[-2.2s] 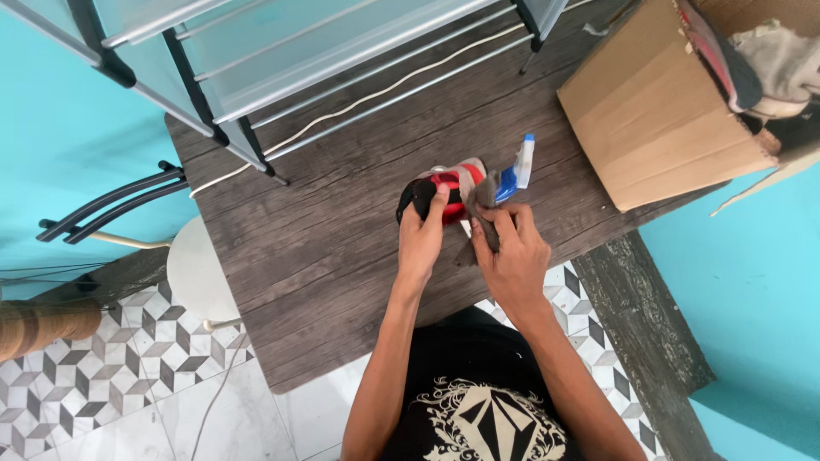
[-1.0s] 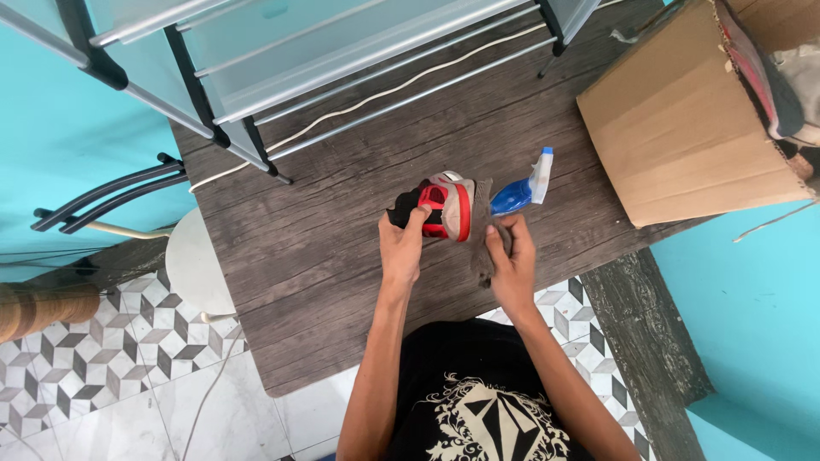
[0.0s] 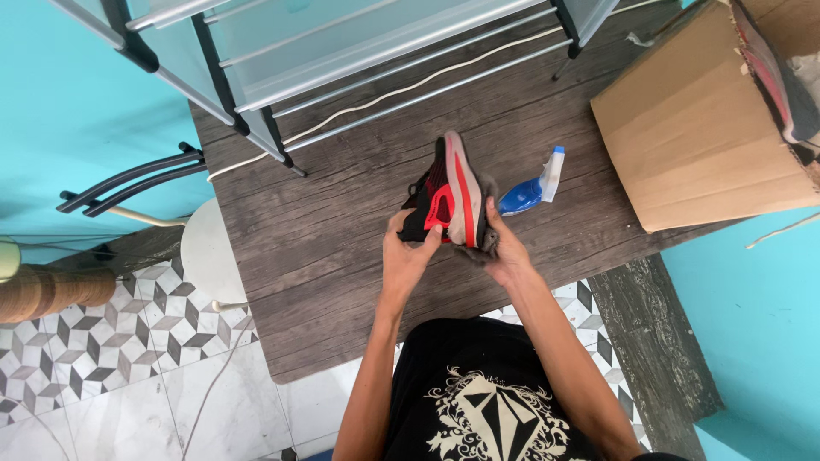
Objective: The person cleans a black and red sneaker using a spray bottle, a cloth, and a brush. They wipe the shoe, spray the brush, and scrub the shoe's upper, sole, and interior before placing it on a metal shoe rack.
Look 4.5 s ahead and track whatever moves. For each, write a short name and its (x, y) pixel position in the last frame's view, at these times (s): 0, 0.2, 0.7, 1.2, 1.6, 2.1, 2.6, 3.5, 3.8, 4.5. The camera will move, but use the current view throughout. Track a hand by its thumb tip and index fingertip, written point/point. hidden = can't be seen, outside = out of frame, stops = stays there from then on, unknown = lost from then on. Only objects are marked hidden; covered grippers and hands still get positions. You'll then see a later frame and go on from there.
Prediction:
black and red sneaker: (448, 195) (460, 179) (461, 179) (468, 195) (474, 202) (469, 206) (484, 237) (449, 240) (430, 253) (404, 245)
grey-brown cloth: (488, 230) (492, 204) (468, 229) (487, 164) (482, 211) (465, 249) (502, 158) (439, 238) (411, 300) (399, 327)
left hand: (439, 228)/(425, 214) (442, 234)/(409, 197) (441, 200)/(435, 189) (450, 208)/(450, 202) (454, 213)/(439, 192) (448, 217)/(437, 194) (465, 247)/(454, 221) (415, 252)/(419, 230) (398, 264)/(401, 240) (376, 261)/(374, 236)
right hand: (493, 200)/(464, 206) (472, 222)/(491, 189) (466, 233)/(475, 220) (482, 174)/(495, 181) (486, 202)/(494, 199) (459, 267)/(469, 263) (501, 145)/(510, 138) (429, 260)/(436, 249) (406, 308)/(414, 306) (391, 336)/(400, 330)

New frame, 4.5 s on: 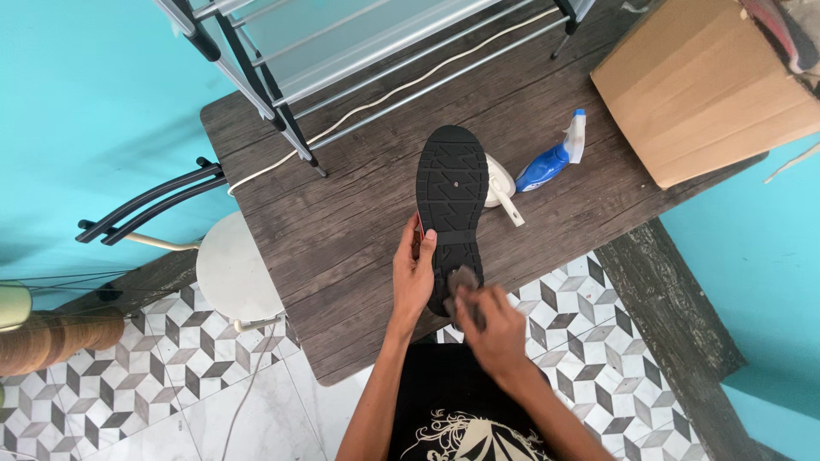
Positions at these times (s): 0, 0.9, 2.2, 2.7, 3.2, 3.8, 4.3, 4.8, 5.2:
black and red sneaker: (451, 215) (471, 231) (453, 216) (442, 226) (479, 280) (468, 264) (465, 248) (473, 227) (499, 221)
grey-brown cloth: (464, 289) (471, 289) (460, 242) (448, 249) (496, 178) (486, 188) (491, 212) (508, 269) (532, 189)
left hand: (429, 232)/(418, 214) (463, 263)/(436, 228) (440, 237)/(437, 225) (436, 239)/(445, 239) (471, 272)/(466, 261) (467, 268)/(466, 251) (456, 255)/(457, 237) (464, 229)/(468, 216) (494, 220)/(494, 202)
right hand: (458, 300)/(465, 292) (469, 280)/(476, 277) (455, 257)/(467, 248) (449, 256)/(459, 249) (494, 148)/(508, 146) (495, 158)/(508, 157) (494, 207)/(501, 196) (507, 262)/(509, 245) (538, 189)/(547, 184)

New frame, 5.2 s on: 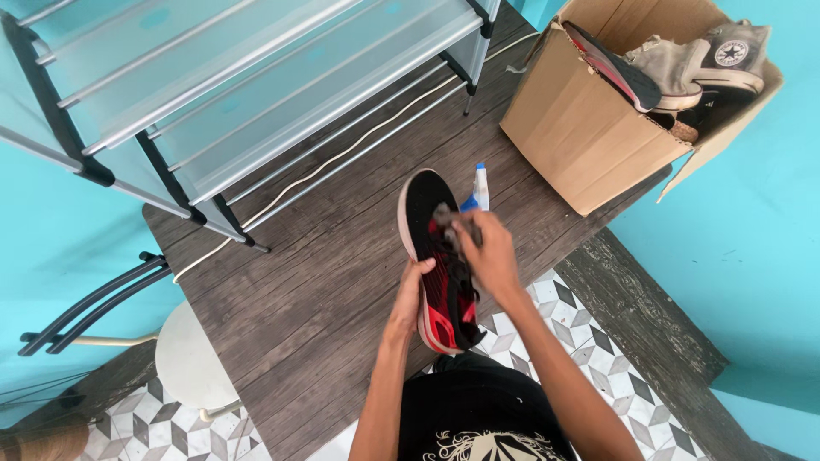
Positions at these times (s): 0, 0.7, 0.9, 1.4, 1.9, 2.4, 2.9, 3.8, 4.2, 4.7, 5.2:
black and red sneaker: (438, 260) (454, 229) (438, 216) (418, 227) (418, 223) (454, 209) (453, 231) (423, 241) (422, 282) (399, 280) (402, 272)
grey-brown cloth: (455, 228) (504, 184) (524, 216) (530, 165) (510, 164) (486, 141) (472, 217) (363, 279) (381, 172) (396, 259) (341, 245)
left hand: (431, 261)/(433, 243) (443, 223)/(449, 214) (425, 213)/(458, 209) (407, 219)/(403, 216) (417, 220)/(390, 232) (446, 215)/(431, 197) (426, 220)/(416, 209) (401, 239)/(398, 223) (395, 270)/(397, 249) (371, 277)/(397, 277) (376, 269)/(404, 266)
right hand: (460, 227)/(467, 221) (483, 207)/(487, 207) (496, 263)/(497, 263) (505, 211)/(515, 208) (489, 197)/(499, 195) (454, 204)/(469, 201) (470, 293)/(471, 280) (423, 303)/(426, 292) (410, 149)/(422, 145) (426, 260)/(425, 238) (416, 308)/(419, 280)

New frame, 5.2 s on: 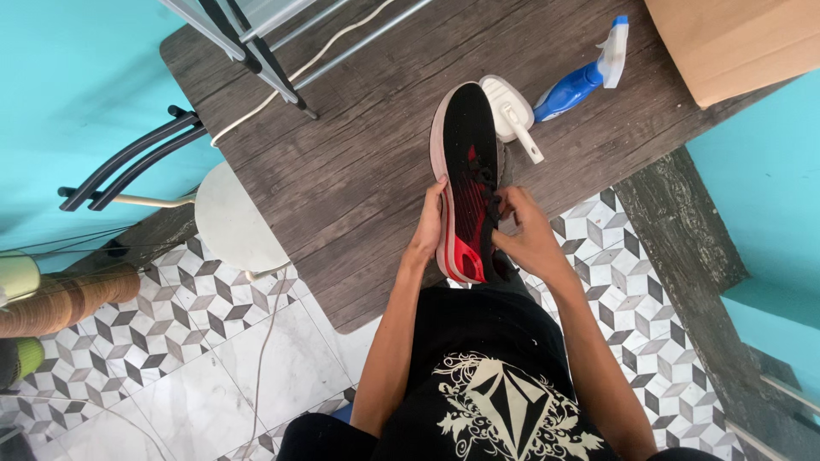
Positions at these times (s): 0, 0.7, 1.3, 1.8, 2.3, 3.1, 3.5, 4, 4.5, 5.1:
black and red sneaker: (466, 183) (458, 178) (463, 190) (468, 193) (455, 184) (447, 169) (440, 171) (457, 170) (462, 177) (486, 168)
left hand: (439, 178)/(466, 176) (467, 205)/(429, 173) (444, 197)/(436, 171) (452, 203)/(442, 175) (432, 201)/(429, 167) (422, 186)/(419, 154) (427, 181)/(414, 146) (441, 188)/(433, 159) (443, 194)/(435, 160) (467, 177)/(451, 141)
right hand: (486, 229)/(494, 198) (472, 200)/(465, 187) (491, 190)/(498, 173) (488, 185)/(493, 168) (491, 197)/(485, 168) (489, 194)/(483, 191) (510, 166)/(501, 166) (473, 209)/(471, 199) (469, 197)/(498, 190) (470, 247)/(521, 186)

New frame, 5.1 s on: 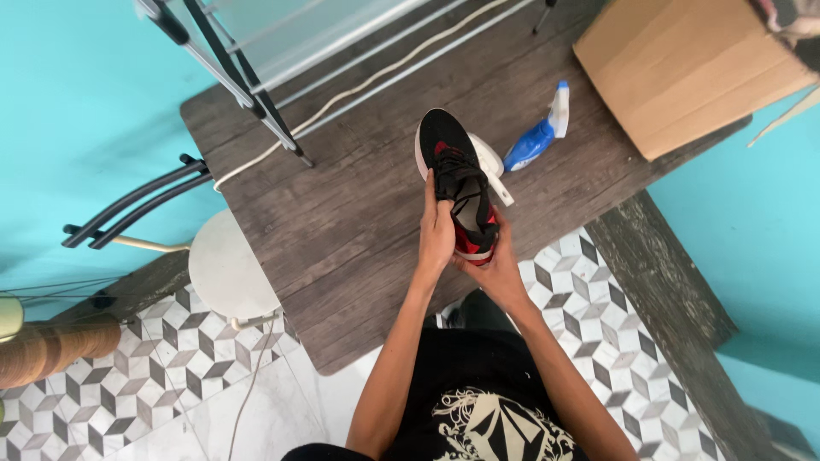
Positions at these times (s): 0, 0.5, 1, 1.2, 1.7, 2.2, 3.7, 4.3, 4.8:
black and red sneaker: (457, 186) (462, 110) outside outside outside outside outside hidden hidden
white brush with yellow pad: (488, 163) (488, 163) (488, 163) (488, 163) (488, 163) (488, 163) (488, 163) (488, 163) (431, 78)
blue and white spray bottle: (539, 136) (539, 136) (539, 136) (539, 136) (539, 136) (539, 136) (539, 136) (539, 136) (503, 28)
left hand: (443, 198)/(429, 169) (457, 143)/(419, 94) (447, 8)/outside outside outside outside outside (419, 50)/(409, 34) (440, 115)/(418, 103)
right hand: (450, 263)/(492, 207) (457, 192)/(494, 132) (450, 64)/outside outside outside outside outside outside (496, 29)/(502, 5)

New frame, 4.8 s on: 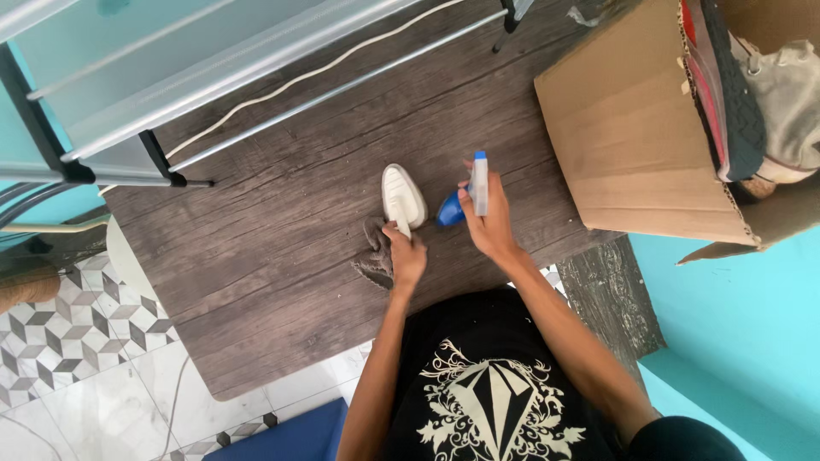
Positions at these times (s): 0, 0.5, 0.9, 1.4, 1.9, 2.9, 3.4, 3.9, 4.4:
white brush with yellow pad: (404, 201) (454, 210) (452, 210) (450, 210) (450, 205) (458, 207) (452, 204) (458, 207) (455, 217)
blue and white spray bottle: (464, 197) (498, 275) (494, 276) (518, 255) (529, 280) (522, 260) (530, 274) (520, 300) (529, 285)
left hand: (414, 229)/(393, 214) (422, 222)/(445, 244) (420, 219)/(446, 242) (420, 219)/(448, 237) (420, 215)/(450, 236) (427, 218)/(456, 241) (420, 216)/(450, 243) (429, 222)/(456, 246) (424, 237)/(453, 259)
right hand: (461, 189)/(470, 163) (465, 246)/(480, 246) (459, 250)/(476, 248) (489, 221)/(506, 226) (491, 253)/(517, 262) (483, 225)/(508, 236) (493, 237)/(514, 245) (473, 273)/(499, 270) (491, 240)/(515, 249)

